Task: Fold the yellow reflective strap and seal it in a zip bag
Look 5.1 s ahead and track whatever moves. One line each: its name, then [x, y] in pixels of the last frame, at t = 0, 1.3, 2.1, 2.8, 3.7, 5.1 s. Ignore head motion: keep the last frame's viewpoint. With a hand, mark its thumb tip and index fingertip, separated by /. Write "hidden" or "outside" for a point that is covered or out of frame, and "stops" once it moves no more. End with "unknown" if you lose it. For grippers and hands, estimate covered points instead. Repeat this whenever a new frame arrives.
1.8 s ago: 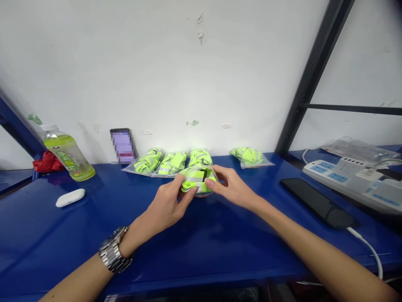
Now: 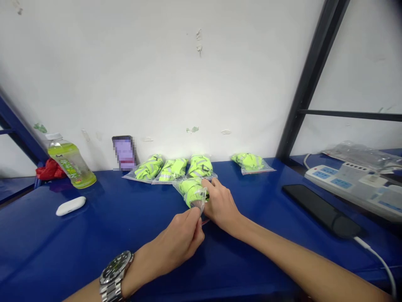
folded yellow reflective strap: [193, 191] [185, 194] [184, 191] [187, 191] [193, 198] [201, 192]
clear zip bag: [193, 194] [185, 201] [185, 197] [188, 197] [193, 195] [201, 190]
left hand: [198, 223]/[197, 233] [177, 213]/[178, 223] [179, 219]/[181, 228] [174, 213]/[170, 221] [169, 187]/[186, 184] [185, 167]/[180, 170]
right hand: [200, 198]/[202, 192] [196, 206]/[192, 196] [201, 202]/[194, 190] [207, 205]/[197, 193] [223, 179]/[209, 193] [222, 165]/[224, 167]

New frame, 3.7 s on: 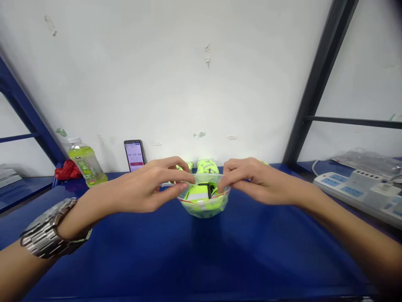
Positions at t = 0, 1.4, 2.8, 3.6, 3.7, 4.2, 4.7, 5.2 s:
folded yellow reflective strap: [203, 200] [210, 195] [210, 202] [210, 203] [210, 206] [212, 205] [214, 205] [217, 204]
clear zip bag: [203, 196] [210, 192] [210, 201] [210, 201] [210, 203] [212, 204] [214, 202] [216, 201]
left hand: [182, 188]/[197, 186] [196, 170]/[190, 173] [198, 175]/[199, 184] [198, 175]/[198, 181] [201, 177]/[198, 183] [195, 182]/[205, 185] [193, 178]/[199, 184] [200, 179]/[205, 182]
right hand: [232, 183]/[218, 195] [230, 169]/[232, 172] [232, 174]/[225, 182] [228, 177]/[223, 182] [224, 180]/[221, 182] [225, 183]/[217, 184] [227, 180]/[221, 184] [231, 174]/[224, 178]

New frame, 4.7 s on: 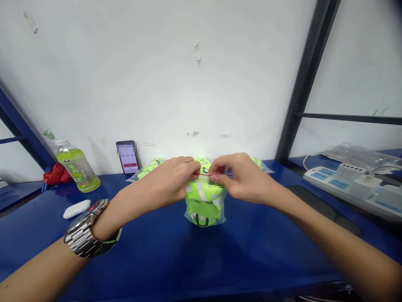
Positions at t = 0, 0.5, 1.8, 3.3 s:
folded yellow reflective strap: [205, 202] [208, 201] [203, 206] [224, 150]
clear zip bag: [205, 200] [208, 198] [203, 204] [225, 152]
left hand: [184, 177]/[190, 183] [191, 177]/[196, 180] [197, 181]/[201, 182] [194, 186]/[193, 182]
right hand: [217, 177]/[212, 182] [222, 171]/[215, 175] [228, 182]/[219, 185] [234, 163]/[226, 148]

